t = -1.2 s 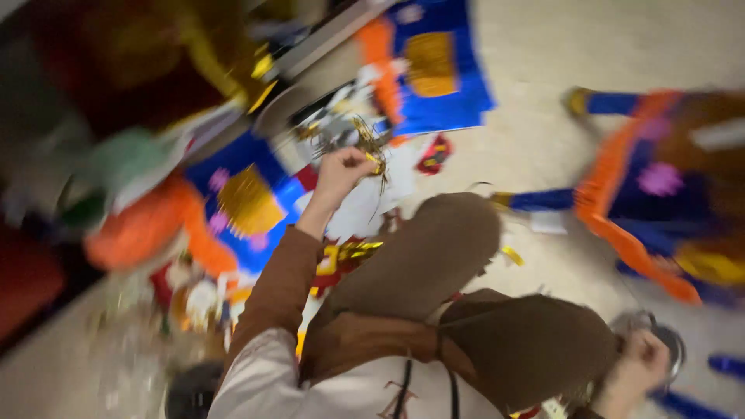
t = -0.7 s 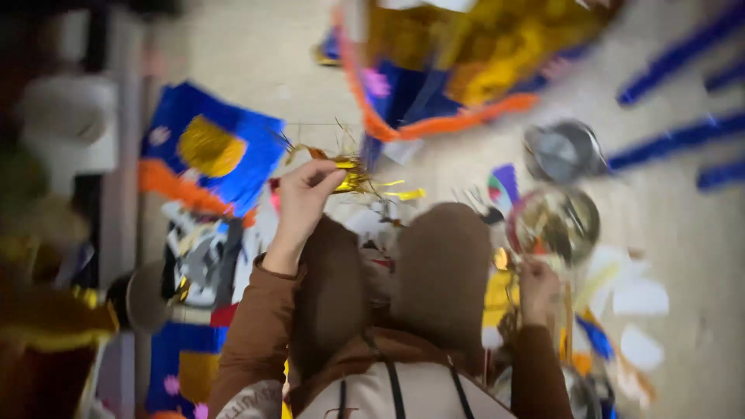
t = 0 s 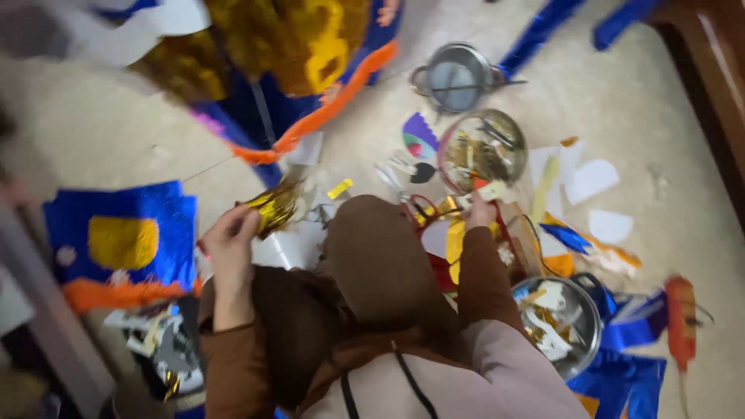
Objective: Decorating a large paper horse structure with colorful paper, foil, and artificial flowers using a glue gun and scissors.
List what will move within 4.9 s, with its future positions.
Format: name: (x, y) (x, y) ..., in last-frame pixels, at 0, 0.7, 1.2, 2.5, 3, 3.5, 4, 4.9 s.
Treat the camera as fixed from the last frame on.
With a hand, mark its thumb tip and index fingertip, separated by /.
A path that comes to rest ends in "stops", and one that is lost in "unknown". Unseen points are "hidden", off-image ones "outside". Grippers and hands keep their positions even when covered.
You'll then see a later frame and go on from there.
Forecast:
gold foil fringe: (275, 209) (308, 253) (225, 284) outside outside outside outside outside
white hot glue gun: (489, 193) (609, 161) outside hidden hidden hidden hidden hidden
left hand: (259, 215)/(252, 208) (295, 247)/(294, 236) (212, 299)/(215, 286) outside outside outside outside outside
right hand: (480, 190)/(483, 198) (578, 156)/(592, 151) (684, 95)/outside unknown

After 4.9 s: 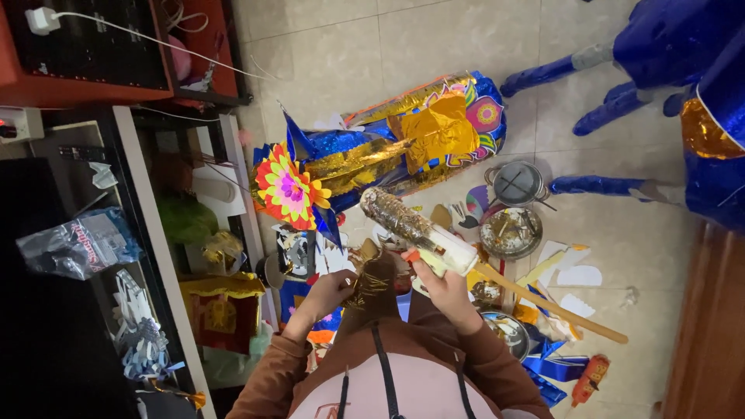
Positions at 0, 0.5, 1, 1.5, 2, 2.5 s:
white hot glue gun: (426, 237) (429, 230) (446, 216) (449, 203) (440, 200) (443, 201)
right hand: (415, 270)/(417, 256) (416, 264)/(420, 248) (437, 244)/(436, 244) (437, 222)/(437, 230) (430, 212)/(434, 223) (435, 214)/(432, 221)

